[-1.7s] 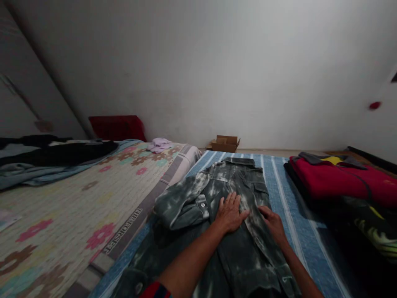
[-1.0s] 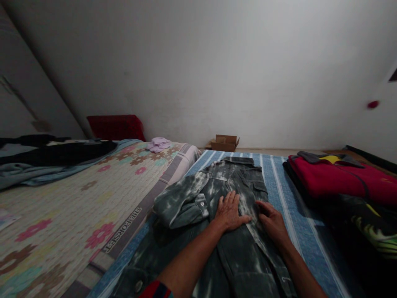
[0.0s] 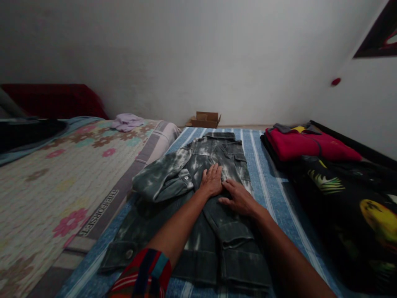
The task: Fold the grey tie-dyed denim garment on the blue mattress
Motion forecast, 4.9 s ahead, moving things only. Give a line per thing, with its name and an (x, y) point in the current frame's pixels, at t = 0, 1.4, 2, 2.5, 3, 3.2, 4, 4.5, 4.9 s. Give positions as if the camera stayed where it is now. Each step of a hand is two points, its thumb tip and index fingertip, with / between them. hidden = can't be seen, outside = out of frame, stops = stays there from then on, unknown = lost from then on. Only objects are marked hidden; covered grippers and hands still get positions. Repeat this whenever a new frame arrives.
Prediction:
grey tie-dyed denim jacket: (203, 201) (202, 199) (200, 198) (201, 198) (202, 193) (203, 193) (197, 195) stops
left hand: (224, 181)/(221, 168) (223, 174)/(217, 166) (224, 182)/(212, 171) (223, 185)/(217, 171) (220, 185)/(216, 172) (219, 188)/(215, 174) (190, 192)/(194, 182) (161, 165)/(166, 163) unknown
right hand: (220, 198)/(220, 187) (227, 244)/(226, 252) (229, 241)/(227, 249) (212, 188)/(210, 187) (218, 178)/(215, 175) (218, 176)/(217, 171) unknown

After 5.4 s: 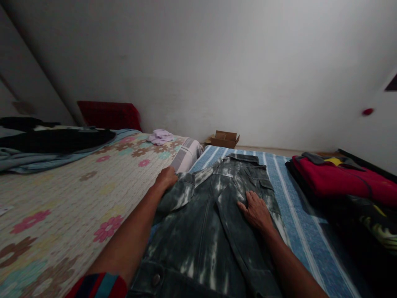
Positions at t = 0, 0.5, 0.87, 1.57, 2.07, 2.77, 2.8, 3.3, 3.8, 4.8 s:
grey tie-dyed denim jacket: (220, 215) (221, 215) (223, 217) (221, 221) (221, 221) (241, 207) (241, 208) (244, 216) stops
left hand: (175, 177)/(176, 177) (198, 158)/(200, 157) (219, 156)/(221, 156) (231, 178)/(232, 179) (167, 235)/(164, 235) (233, 265)/(238, 257) (233, 265)/(238, 259) (242, 270)/(235, 268) outside/(240, 269) outside/(233, 266)
right hand: (239, 203)/(246, 193) (239, 203)/(247, 193) (238, 205)/(239, 194) (233, 197)/(234, 193) unknown

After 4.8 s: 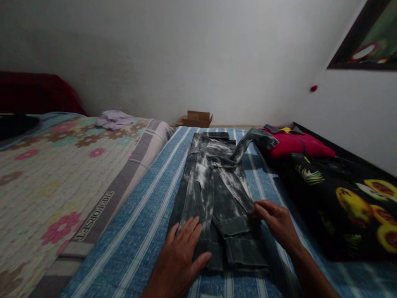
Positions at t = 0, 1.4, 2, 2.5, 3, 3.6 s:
left hand: (207, 254)/(206, 227) (158, 268)/(174, 243) unknown
right hand: (255, 206)/(252, 206) (206, 187)/(209, 182) unknown

